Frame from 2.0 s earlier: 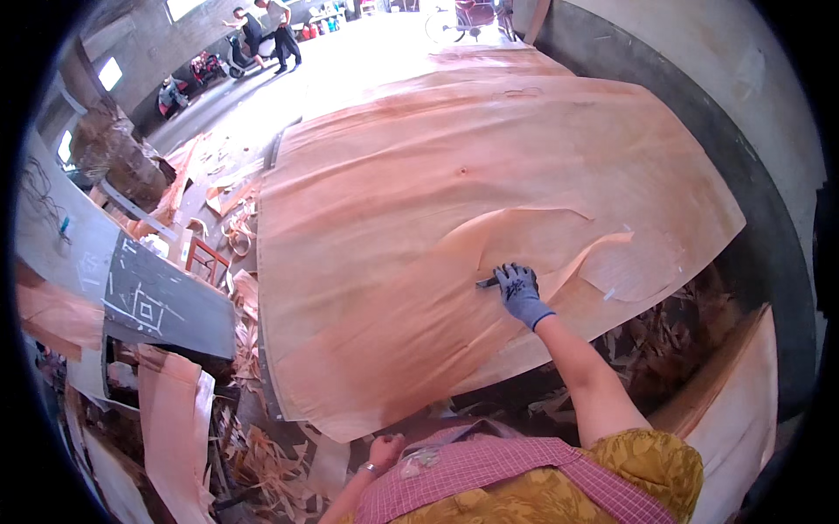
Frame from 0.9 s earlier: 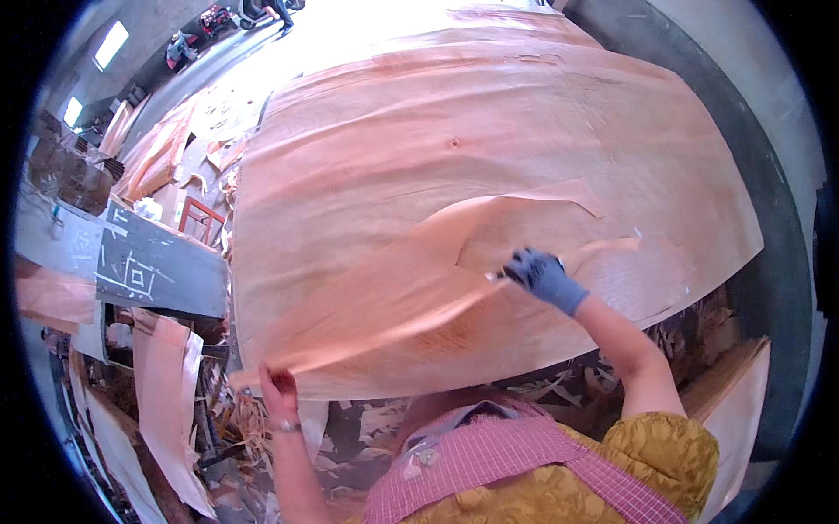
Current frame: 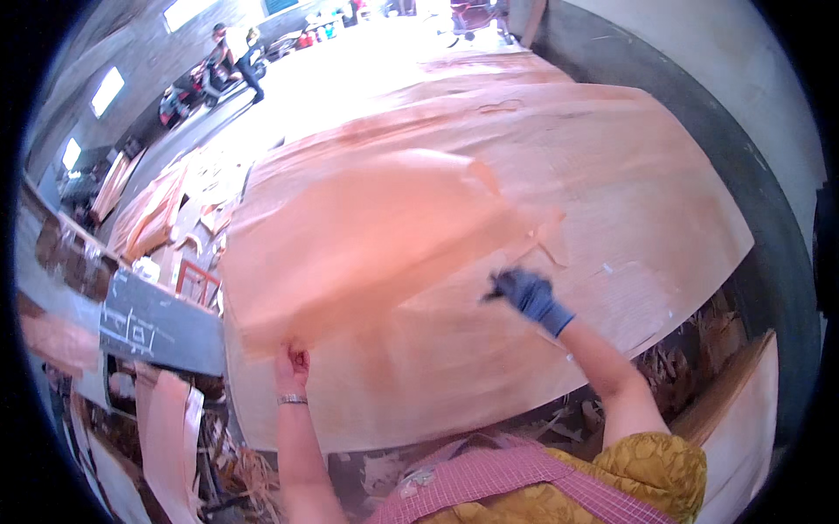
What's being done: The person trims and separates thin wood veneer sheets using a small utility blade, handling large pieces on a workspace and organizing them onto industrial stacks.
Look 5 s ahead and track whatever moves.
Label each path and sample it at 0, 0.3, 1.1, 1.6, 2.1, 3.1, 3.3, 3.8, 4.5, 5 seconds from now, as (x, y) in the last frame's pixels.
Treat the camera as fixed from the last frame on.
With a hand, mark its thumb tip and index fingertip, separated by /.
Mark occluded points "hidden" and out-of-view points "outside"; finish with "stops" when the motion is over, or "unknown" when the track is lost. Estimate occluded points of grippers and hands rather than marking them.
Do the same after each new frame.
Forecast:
torn veneer piece with thin tails: (378, 244) (391, 260) (402, 302) (414, 292) (428, 311) (455, 346) (466, 344) (479, 356) (444, 364) (391, 408)
black utility knife: (494, 295) (469, 341) (483, 391) (623, 286) (670, 258) (688, 279) (693, 292) (690, 292) (482, 363) (453, 398)
large patched veneer sheet: (492, 262) (503, 242) (524, 255) (555, 247) (566, 247) (577, 265) (576, 267) (546, 262) (465, 265) (465, 265)
left hand: (284, 339)/(291, 338) (309, 338)/(306, 339) (364, 413)/(340, 403) (455, 395)/(433, 375) (500, 356)/(477, 332) (524, 382)/(505, 360) (543, 388)/(517, 368) (550, 387)/(529, 368) (513, 432)/(503, 421) (401, 447)/(363, 431)
right hand: (496, 296)/(497, 278) (479, 338)/(473, 321) (493, 387)/(488, 371) (620, 290)/(627, 277) (672, 262)/(675, 251) (689, 279)/(691, 268) (694, 293)/(697, 281) (695, 293)/(694, 283) (489, 376)/(479, 344) (466, 391)/(460, 387)

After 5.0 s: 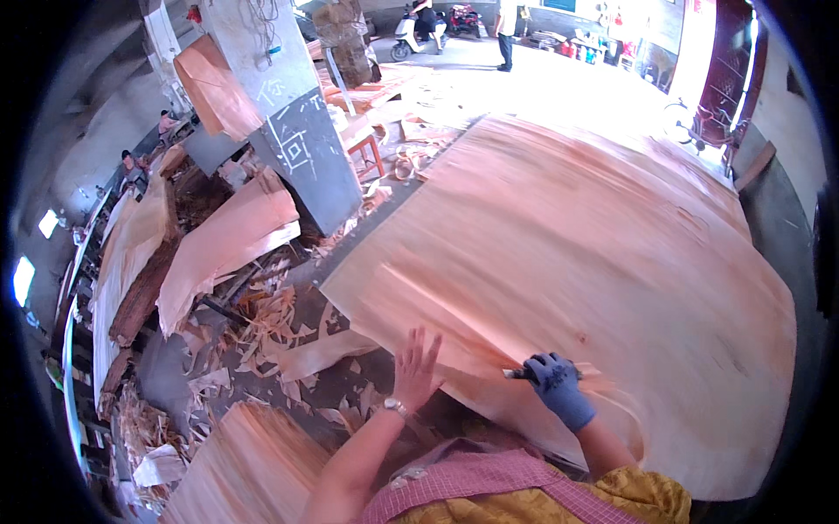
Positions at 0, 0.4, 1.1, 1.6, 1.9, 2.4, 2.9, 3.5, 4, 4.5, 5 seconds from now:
torn veneer piece with thin tails: (465, 347) (390, 292) (258, 231) (238, 209) (232, 223) (233, 234) (223, 237) stops
black utility knife: (519, 373) (485, 298) (299, 232) (272, 210) (274, 205) (261, 193) (251, 184) (228, 175) (223, 161) (229, 167) (233, 170)
left hand: (445, 379)/(441, 339) (394, 301)/(391, 293) (244, 233)/(245, 231) (215, 211)/(212, 213) (205, 227)/(203, 230) (209, 235)/(206, 232) (240, 213)/(245, 216) (226, 170)/(233, 172) (224, 164)/(225, 155) (229, 171)/(227, 159) (234, 177)/(231, 164)
right hand: (532, 376)/(532, 370) (497, 300)/(495, 288) (304, 235)/(305, 218) (272, 212)/(273, 204) (277, 205)/(278, 198) (260, 192)/(260, 186) (251, 184)/(253, 185) (244, 175)/(244, 173) (230, 162)/(231, 161) (234, 164)/(235, 169) (234, 170)/(235, 170)

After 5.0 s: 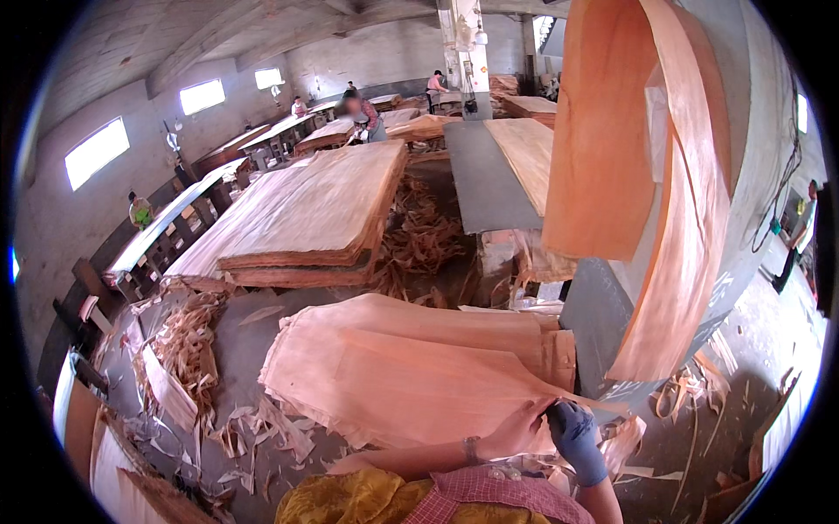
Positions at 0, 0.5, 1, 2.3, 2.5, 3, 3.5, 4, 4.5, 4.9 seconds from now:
black utility knife: (551, 410) (546, 417) (538, 418) (551, 426) (535, 420) (526, 379) (554, 371) (560, 407) (560, 411) (558, 425)
thin steel blade: hidden hidden hidden hidden (579, 405) (548, 399) (568, 386) (598, 394) (598, 396) (594, 404)
left hand: (540, 422)/(556, 393) (539, 426)/(553, 403) (535, 424)/(548, 402) (552, 441)/(559, 437) (544, 431)/(538, 439) (549, 379)/(543, 385) (566, 374)/(557, 383) (554, 410)/(552, 423) (554, 411)/(552, 423) (556, 438)/(553, 427)
right hand: (553, 417)/(554, 415) (549, 425)/(554, 421) (544, 424)/(548, 418) (583, 413)/(581, 417) (604, 404)/(602, 408) (566, 411)/(572, 396) (564, 405)/(563, 394) (588, 400)/(583, 398) (585, 402)/(582, 401) (578, 415)/(573, 420)

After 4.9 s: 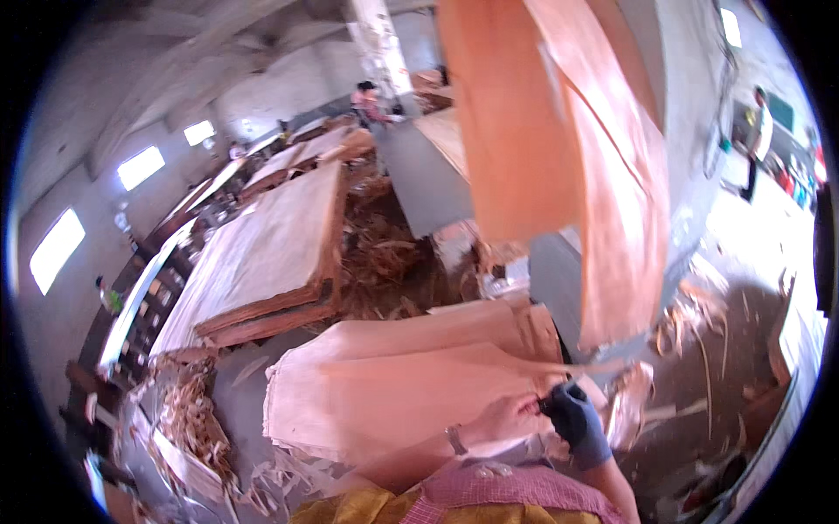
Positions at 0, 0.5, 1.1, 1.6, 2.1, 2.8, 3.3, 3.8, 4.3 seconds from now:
black utility knife: (541, 406) (544, 410) (550, 402) (554, 394) (546, 401) (530, 410) (528, 410) (540, 398) (555, 400)
thin steel blade: (573, 375) (574, 380) (576, 385) (575, 388) stops
left hand: (543, 420)/(538, 409) (539, 413)/(539, 413) (568, 429)/(566, 423) (567, 407)/(563, 416) (551, 424)/(555, 413) (543, 397)/(555, 407) (543, 396)/(556, 405) (538, 399)/(547, 396) (548, 403)/(565, 387)
right hand: (558, 391)/(556, 397) (542, 417)/(549, 414) (575, 410)/(576, 408) (581, 408)/(579, 397) (581, 404)/(575, 415) (598, 381)/(588, 392) (598, 379)/(588, 392) (595, 383)/(593, 382) (588, 394)/(587, 395)

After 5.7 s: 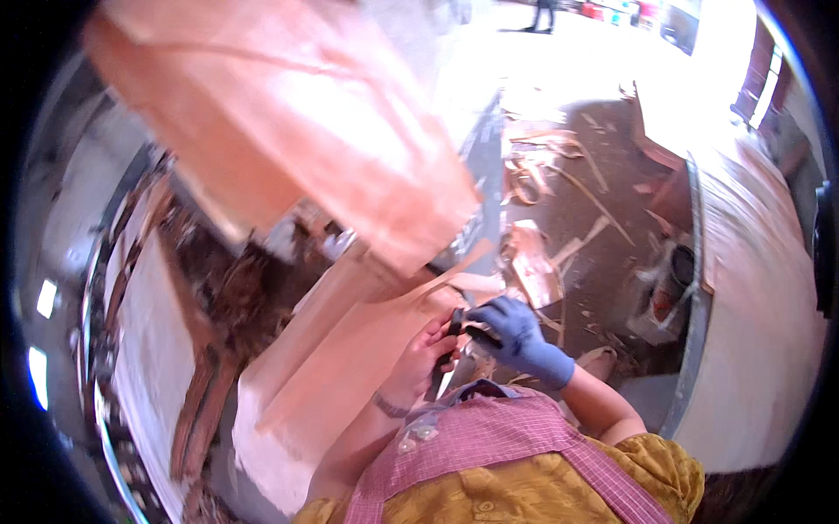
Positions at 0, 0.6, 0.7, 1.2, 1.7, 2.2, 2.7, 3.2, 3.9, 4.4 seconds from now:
black utility knife: (451, 338) (542, 330) (562, 329) (644, 312) (669, 372) outside outside (608, 519) (637, 466) (635, 451)
large patched veneer sheet: (754, 334) (754, 334) (754, 334) (754, 334) (754, 334) (754, 334) (754, 334) (754, 334) (742, 396) hidden
long thin bamboo stick: hidden hidden hidden hidden hidden hidden hidden (722, 497) (741, 435) hidden
left hand: (455, 342)/(455, 311) (534, 344)/(551, 320) (550, 342)/(567, 321) (638, 318)/(653, 304) (660, 367)/(680, 378) (667, 425)/(680, 427) (672, 431)/(683, 427) (692, 415)/(699, 407) (723, 268)/(719, 267) (696, 497)/(701, 492)
right hand: (476, 332)/(472, 317) (547, 333)/(548, 334) (555, 342)/(571, 333) (643, 313)/(633, 311) (670, 376)/(672, 369) outside outside (613, 509)/(611, 515) (639, 455)/(638, 456) (636, 445)/(635, 447)

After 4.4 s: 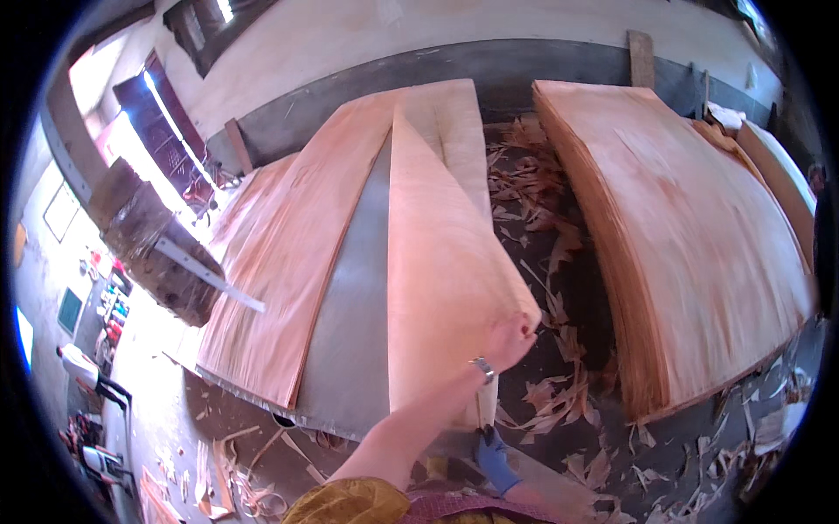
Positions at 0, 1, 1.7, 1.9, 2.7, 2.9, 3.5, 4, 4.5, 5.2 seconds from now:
black utility knife: (486, 432) hidden (731, 374) (776, 345) (818, 278) (817, 279) (803, 293) (787, 321) (782, 329) (777, 337)
large patched veneer sheet: (452, 275) (503, 265) (692, 245) (760, 244) (780, 202) (788, 207) (783, 207) (764, 211) (756, 214) (746, 249)
long thin bamboo stick: hidden hidden (689, 349) (743, 319) hidden hidden hidden hidden hidden hidden
left hand: (530, 335)/(522, 332) (598, 344)/(595, 331) (742, 305)/(730, 267) (766, 329)/(763, 305) (666, 333)/(666, 337) (693, 336)/(694, 337) (688, 336)/(688, 340) (673, 363)/(668, 366) (677, 378)/(672, 379) (681, 392)/(679, 393)
right hand: (479, 438)/(482, 432) (475, 418)/(492, 400) (719, 376)/(715, 385) (770, 346)/(768, 357) (815, 278)/(812, 282) (815, 280)/(811, 282) (802, 292)/(798, 291) (786, 319)/(784, 316) (781, 327)/(780, 325) (776, 339)/(776, 331)

